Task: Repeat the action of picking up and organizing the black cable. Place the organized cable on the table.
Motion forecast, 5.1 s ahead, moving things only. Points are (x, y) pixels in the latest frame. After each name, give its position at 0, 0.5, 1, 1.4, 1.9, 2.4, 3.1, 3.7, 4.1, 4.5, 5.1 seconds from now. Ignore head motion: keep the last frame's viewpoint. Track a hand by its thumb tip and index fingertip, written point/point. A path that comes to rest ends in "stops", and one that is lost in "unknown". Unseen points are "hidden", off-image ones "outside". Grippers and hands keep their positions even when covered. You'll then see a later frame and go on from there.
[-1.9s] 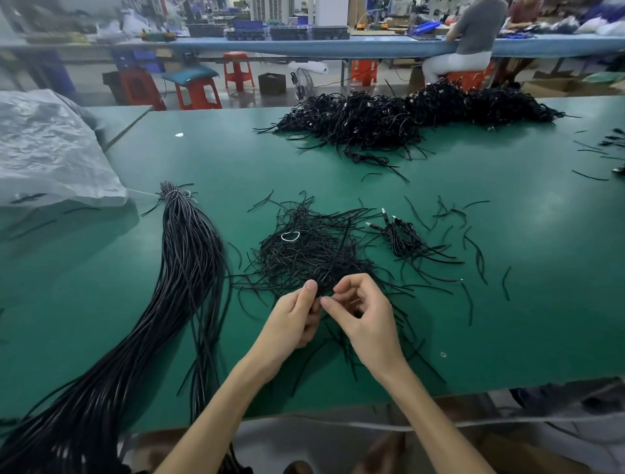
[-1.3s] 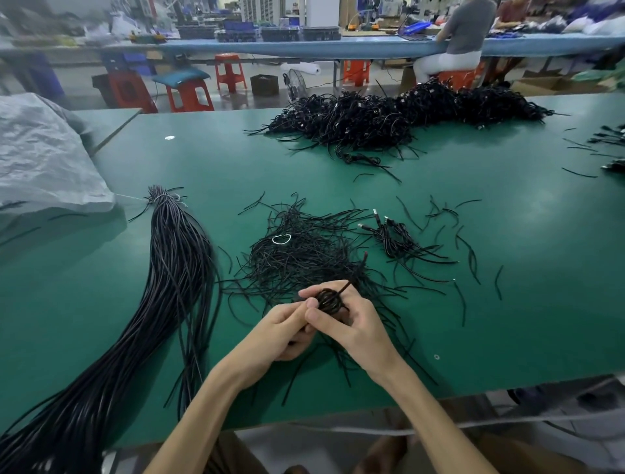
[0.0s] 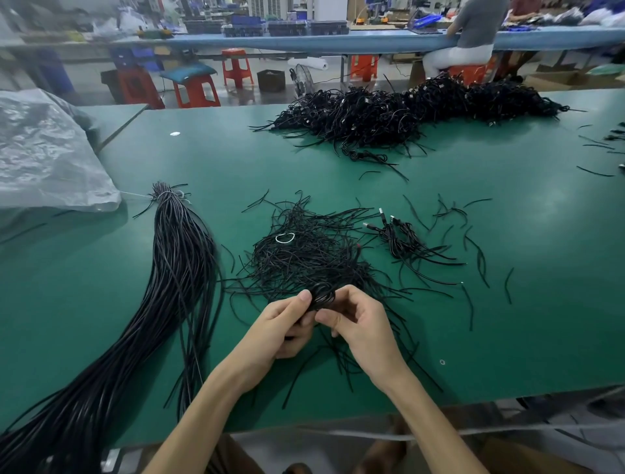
black USB cable: (320, 297) (314, 300) (309, 304) (309, 301) (313, 301) (320, 298) (317, 292) (305, 282) (314, 291) (305, 322) (371, 249)
left hand: (309, 291)/(300, 325) (305, 291)/(285, 325) (301, 288)/(285, 330) (298, 294)/(294, 325) (295, 286)/(317, 306) (318, 301)/(329, 271) (315, 269)/(301, 300) (313, 277)/(327, 273) (322, 270)/(305, 296) (333, 286)/(318, 319) (254, 261)/(257, 281)
right hand: (314, 311)/(321, 306) (303, 314)/(313, 317) (306, 309)/(299, 316) (312, 308)/(308, 325) (322, 300)/(322, 322) (319, 299)/(318, 314) (319, 291)/(323, 305) (321, 285)/(323, 300) (328, 296)/(332, 309) (325, 310)/(339, 314) (385, 250)/(381, 256)

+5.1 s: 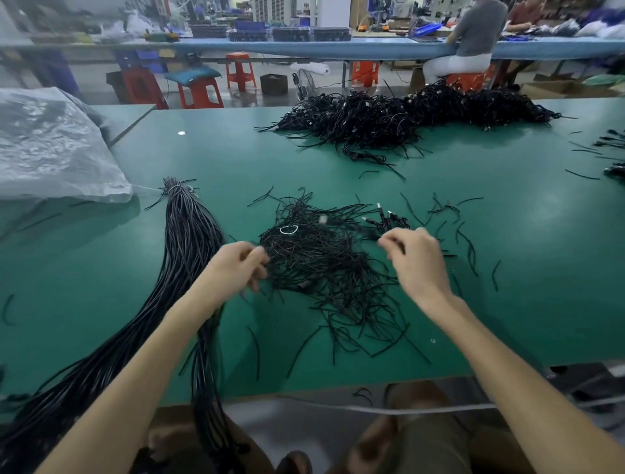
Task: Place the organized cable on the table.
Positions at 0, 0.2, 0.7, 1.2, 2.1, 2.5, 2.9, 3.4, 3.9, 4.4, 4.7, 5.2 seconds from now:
black USB cable: (369, 235) (396, 228) stops
black USB cable: hidden hidden hidden (266, 251) (306, 276) (323, 274) (311, 267) (299, 291) (325, 273) (290, 258) (300, 264) (294, 279)
left hand: (262, 247)/(264, 266) (230, 280)/(203, 280) (217, 276)/(211, 286) (303, 279)/(300, 297) (310, 262)/(304, 291) (312, 265)/(315, 293) (259, 256)/(270, 264) (236, 232)/(241, 246) (324, 282)/(340, 291) (286, 240)/(281, 289) (300, 258)/(324, 259) (309, 260)/(302, 307)
right hand: (382, 239)/(378, 245) (408, 232)/(407, 239) (387, 254)/(393, 239) (330, 301)/(289, 245) (314, 271)/(324, 221) (341, 267)/(337, 272) (370, 260)/(361, 273) (335, 301)/(330, 307) (338, 243)/(350, 283) (336, 254)/(358, 295) (319, 240)/(317, 279) (346, 240)/(360, 283)

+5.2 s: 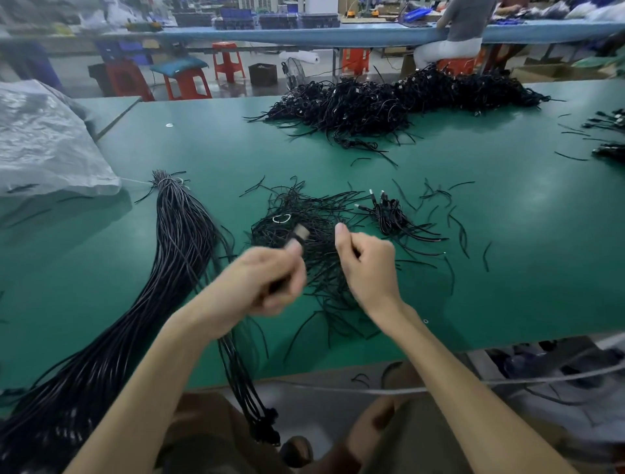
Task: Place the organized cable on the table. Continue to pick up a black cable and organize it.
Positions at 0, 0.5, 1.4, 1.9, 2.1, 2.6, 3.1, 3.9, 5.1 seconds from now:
black USB cable: (287, 264) (291, 261) (299, 262) (313, 273) (313, 269) (302, 275) (308, 283) (270, 259) (275, 256)
left hand: (301, 244)/(296, 291) (282, 233)/(311, 232) (299, 271)/(307, 279) (313, 284)/(312, 274) (310, 274)/(307, 273) (319, 278)/(300, 284) (315, 289)/(299, 303) (262, 250)/(272, 274) (268, 256)/(274, 279)
right hand: (338, 225)/(353, 266) (302, 255)/(306, 292) (302, 287)/(299, 256) (303, 291)/(307, 272) (305, 290)/(311, 274) (326, 288)/(320, 291) (330, 289)/(312, 288) (326, 269)/(343, 256) (344, 237)/(344, 228)

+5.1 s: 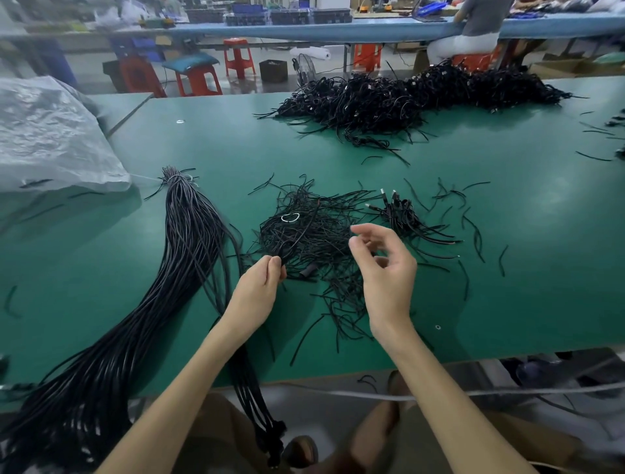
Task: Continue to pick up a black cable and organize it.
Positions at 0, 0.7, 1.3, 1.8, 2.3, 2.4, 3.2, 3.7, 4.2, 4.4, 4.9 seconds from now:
black USB cable: (283, 256) (283, 255) (278, 256) (266, 257) (281, 267) (282, 266) (273, 274) (291, 269) (295, 253) (289, 251) (299, 252)
black twist tie: (349, 235) (311, 243) (289, 257) (278, 266) hidden hidden hidden hidden hidden hidden hidden
left hand: (276, 256)/(282, 280) (276, 253)/(282, 278) (272, 251)/(280, 278) (261, 248)/(265, 276) (278, 260)/(277, 286) (277, 258)/(287, 281) (268, 265)/(270, 290) (282, 256)/(284, 292) (276, 259)/(295, 245) (296, 268)/(300, 234) (296, 243)/(289, 271)
right hand: (355, 239)/(355, 229) (315, 247)/(314, 241) (297, 260)/(292, 256) (282, 269)/(288, 260) (263, 280)/(267, 260) (268, 281)/(273, 262) (279, 284)/(283, 292) (304, 267)/(313, 279) (308, 253)/(317, 271) (295, 261)/(305, 277) (306, 260)/(313, 271)

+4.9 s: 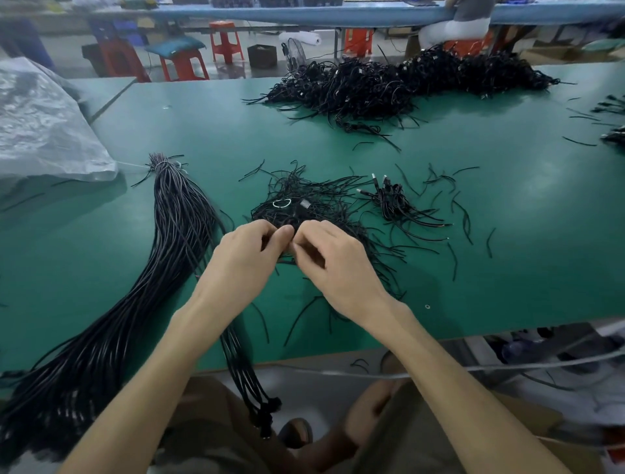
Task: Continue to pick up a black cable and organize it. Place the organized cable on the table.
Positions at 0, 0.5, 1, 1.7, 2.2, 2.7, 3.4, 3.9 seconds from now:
black USB cable: (291, 233) (290, 241) (293, 245) (295, 270) (337, 243) (386, 205) stops
black USB cable: hidden hidden hidden hidden hidden hidden (310, 255) (328, 219)
left hand: (287, 225)/(281, 253) (271, 261)/(293, 221) (288, 235)/(300, 245) (307, 249)/(297, 281) (273, 243)/(276, 245) (235, 272)/(220, 286) (308, 247)/(299, 270) (261, 227)/(279, 222)
right hand: (298, 241)/(305, 253) (304, 245)/(313, 257) (301, 252)/(313, 262) (301, 277)/(316, 265) (334, 243)/(338, 239) (390, 215)/(401, 201) (336, 244)/(312, 247) (399, 221)/(381, 231)

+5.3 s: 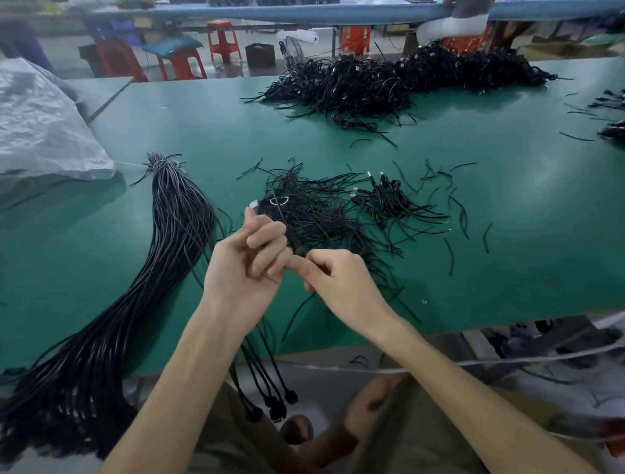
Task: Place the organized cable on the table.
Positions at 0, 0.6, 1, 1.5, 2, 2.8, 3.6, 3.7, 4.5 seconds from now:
black USB cable: (288, 252) (293, 245) (278, 262) (286, 247) (291, 255) (297, 266) (302, 276) (300, 273) (265, 231)
left hand: (262, 216)/(260, 226) (285, 237)/(306, 238) (262, 212)/(262, 250) (267, 222)/(300, 218) (280, 227)/(296, 242) (295, 264)/(296, 271) (295, 268)/(280, 291) (292, 265)/(275, 288) (258, 223)/(262, 247)
right hand: (290, 256)/(308, 290) (332, 208)/(313, 227) (338, 224)/(326, 237) (309, 245)/(308, 237) (280, 269)/(287, 234) (305, 280)/(301, 262) (301, 282)/(298, 267) (303, 279)/(301, 261) (334, 223)/(334, 201)

